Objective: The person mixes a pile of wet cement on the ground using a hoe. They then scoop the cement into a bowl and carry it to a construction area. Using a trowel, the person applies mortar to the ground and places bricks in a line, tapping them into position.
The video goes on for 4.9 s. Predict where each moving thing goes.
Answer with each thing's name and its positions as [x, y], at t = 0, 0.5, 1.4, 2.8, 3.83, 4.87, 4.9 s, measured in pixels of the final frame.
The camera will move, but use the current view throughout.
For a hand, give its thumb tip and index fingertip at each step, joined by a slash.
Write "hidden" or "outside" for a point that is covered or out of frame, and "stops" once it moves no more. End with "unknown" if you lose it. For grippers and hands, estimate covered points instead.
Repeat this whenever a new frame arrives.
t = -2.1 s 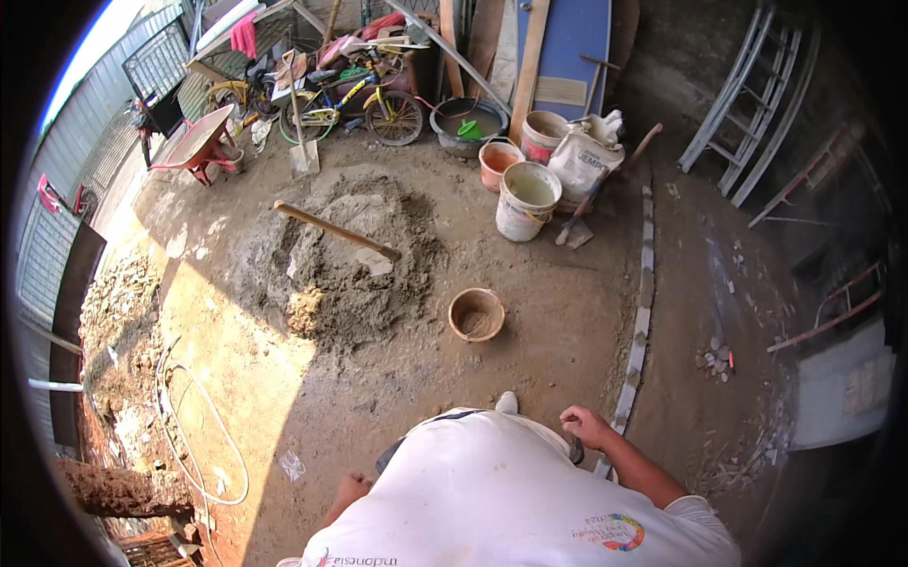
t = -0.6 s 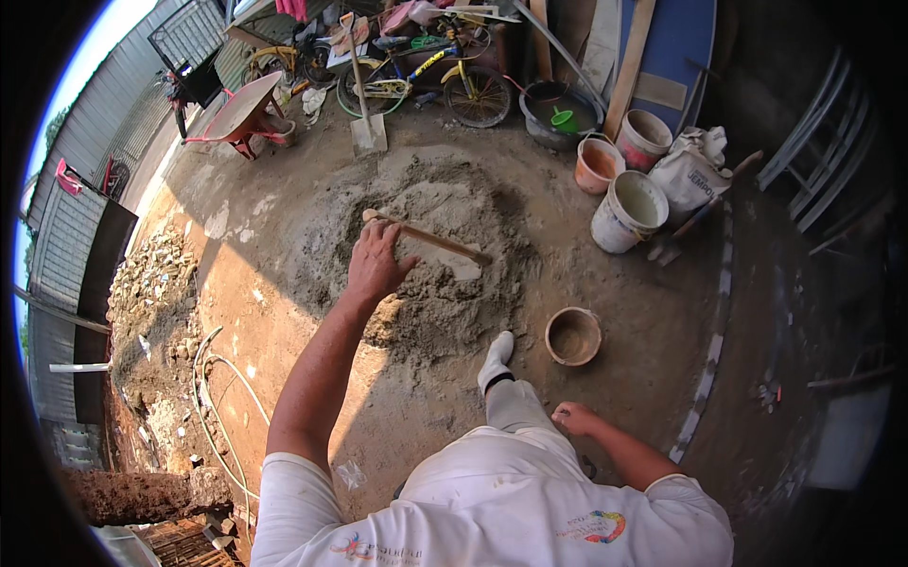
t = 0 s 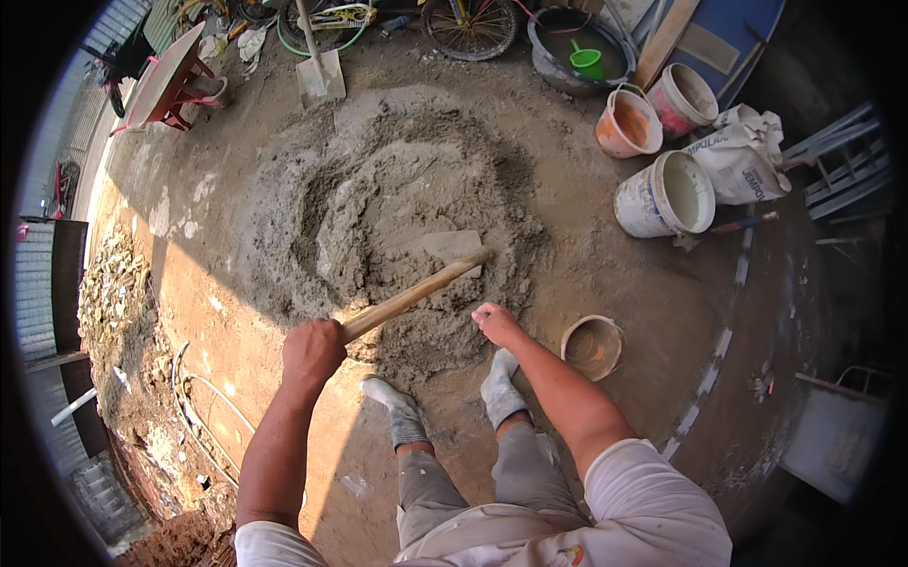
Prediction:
wooden-handled hoe: [411, 296] [412, 347] [381, 282] [428, 341] [445, 344] [468, 307] [479, 289]
left hand: [333, 343]/[332, 342] [343, 454]/[333, 446] [387, 418]/[380, 414] [378, 497]/[372, 484] [369, 460]/[362, 446] [368, 433]/[362, 420] [373, 416]/[366, 404]
right hand: [473, 313]/[479, 316] [392, 336]/[412, 327] [352, 293]/[360, 279] [399, 358]/[415, 346] [423, 330]/[438, 323] [435, 300]/[445, 295] [445, 282]/[455, 279]

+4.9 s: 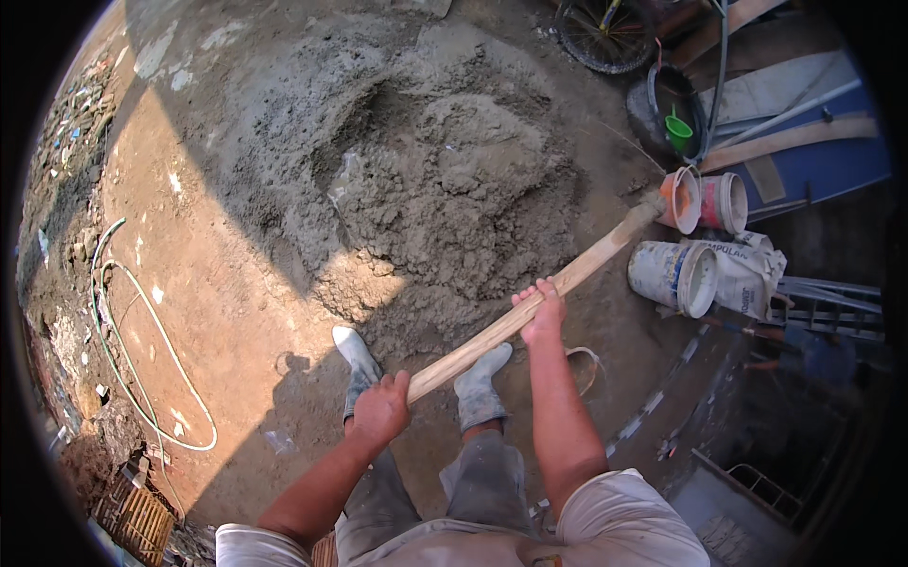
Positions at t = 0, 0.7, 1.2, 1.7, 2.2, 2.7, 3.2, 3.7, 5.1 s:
wooden-handled hoe: [546, 293] [515, 339] [469, 350] [562, 395] [620, 451] [557, 411] [610, 359] [433, 335] [523, 328]
left hand: [404, 402]/[401, 387] [341, 468]/[332, 454] [410, 494]/[396, 456] outside/[628, 511] [643, 561]/[659, 518] [431, 400]/[439, 386] [464, 423]/[466, 399] [350, 506]/[333, 484] [425, 427]/[420, 390]
right hand: [539, 281]/[543, 280] [464, 375]/[469, 362] [473, 308]/[474, 312] [536, 320]/[530, 331] [610, 408]/[604, 410] [563, 404]/[565, 409] [632, 339]/[627, 339] [418, 330]/[425, 325] [531, 298]/[530, 300]

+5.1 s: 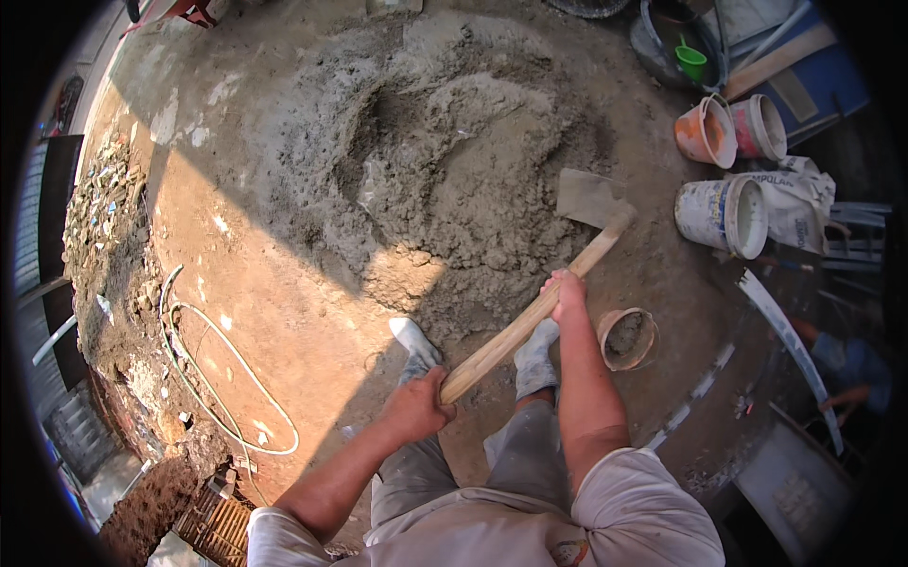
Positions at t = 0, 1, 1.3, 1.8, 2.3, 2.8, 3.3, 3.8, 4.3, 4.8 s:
wooden-handled hoe: [546, 302] [645, 410] [617, 404] [619, 407] [598, 334] [529, 290] [540, 293] stops
left hand: [450, 408]/[444, 375] [686, 541]/[692, 487] [536, 468]/[551, 433] [455, 419]/[461, 402] [407, 445]/[402, 431] [465, 325]/[443, 298] [491, 329]/[494, 281] [546, 338]/[541, 294] [575, 354]/[576, 310] [569, 304]/[573, 256]
right hand: [555, 271]/[556, 272] [640, 357]/[634, 362] [636, 378]/[638, 382] [613, 398]/[627, 403] [570, 342]/[575, 338] [642, 417]/[646, 412] [564, 478]/[573, 466] [588, 491]/[591, 484] [596, 497]/[602, 490] [566, 494]/[566, 488]

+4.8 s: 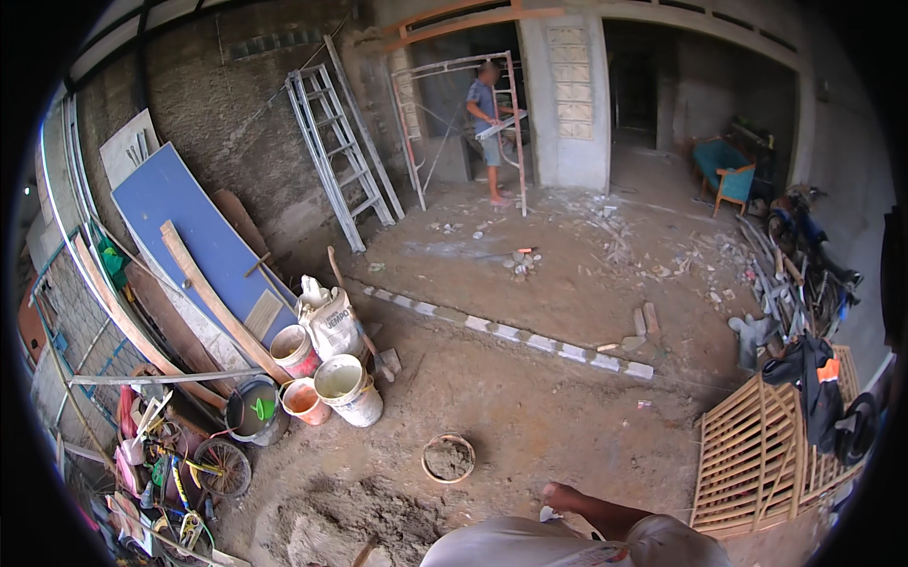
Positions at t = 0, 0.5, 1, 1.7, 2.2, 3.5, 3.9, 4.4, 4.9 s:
left hand: [334, 552]/[319, 547] [341, 544]/[326, 538] [399, 540]/[384, 534] [439, 511]/[426, 509] [458, 453]/[447, 451] [441, 478]/[434, 481] [490, 479]/[484, 480] [470, 454]/[453, 459] [438, 458]/[440, 466]
right hand: [541, 503]/[543, 500] [549, 517]/[552, 508] [561, 488]/[560, 478] [597, 455]/[601, 447] [603, 450]/[601, 446] [564, 435]/[570, 436] [592, 465]/[595, 456] [588, 481]/[596, 471] [582, 494]/[596, 483]

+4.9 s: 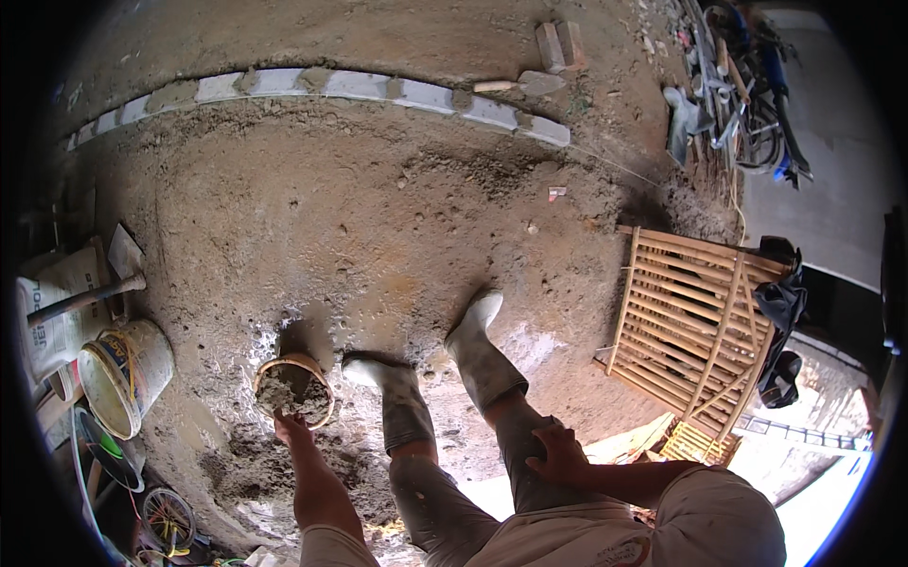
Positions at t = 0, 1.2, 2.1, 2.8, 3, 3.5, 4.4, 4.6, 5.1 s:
small tan mortar bucket: [294, 393] [584, 228] [575, 228] stops
pointed masonry trowel: [525, 84] [525, 84] [525, 84] [525, 84] [525, 84] [499, 87] [595, 217] [578, 220] [584, 214]
left hand: [273, 405]/[284, 411] [578, 257]/[569, 249] [496, 171]/[487, 162] [536, 105]/[525, 108] [509, 70]/[508, 72] [511, 75]/[509, 77] [504, 100]/[499, 101] stops
right hand: [531, 464]/[539, 430] [533, 428]/[535, 426] [524, 333]/[507, 350] [548, 142]/[533, 164] [502, 88]/[500, 101] [464, 83]/[462, 97] [543, 198]/[544, 219] [531, 206]/[529, 227] [560, 193]/[554, 205]

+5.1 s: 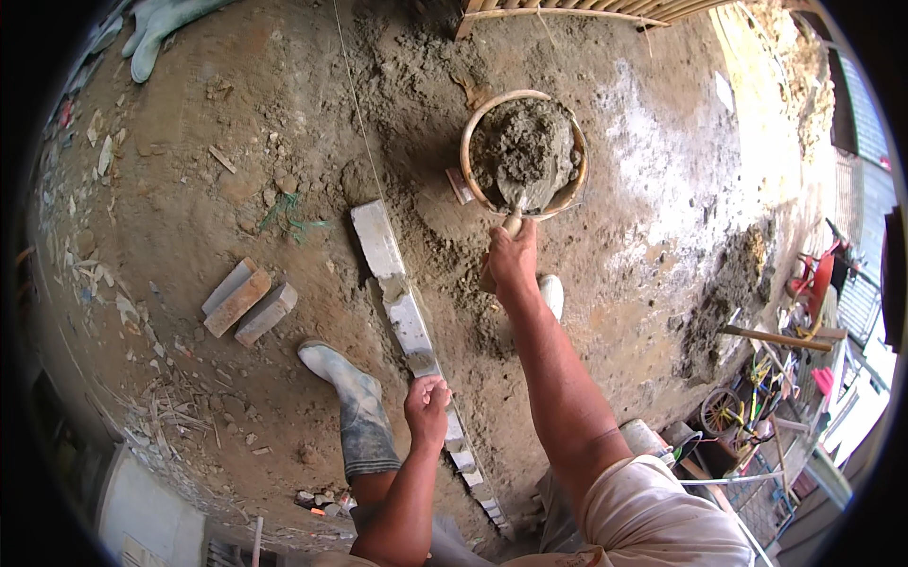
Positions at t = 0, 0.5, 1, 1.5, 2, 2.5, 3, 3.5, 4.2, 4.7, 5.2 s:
pointed masonry trowel: [525, 187] [540, 189] [492, 216] [363, 169] [340, 189] [341, 186] [344, 174] [360, 156] [337, 161] [340, 151] [358, 173]
left hand: [444, 382]/[441, 379] [449, 386]/[447, 382] [467, 392]/[462, 383] [489, 427]/[485, 401] [485, 430]/[481, 402] [479, 431]/[477, 402] [470, 428]/[466, 398] [468, 422]/[465, 395] stops
right hand: [498, 230]/[514, 225] [519, 222]/[526, 217] [486, 276]/[497, 254] [362, 227]/[374, 204] [361, 239]/[376, 231] [349, 214]/[360, 220] [350, 201]/[365, 206] [363, 200]/[376, 188] [355, 190]/[368, 179] [347, 192]/[367, 182] [355, 208]/[368, 214]

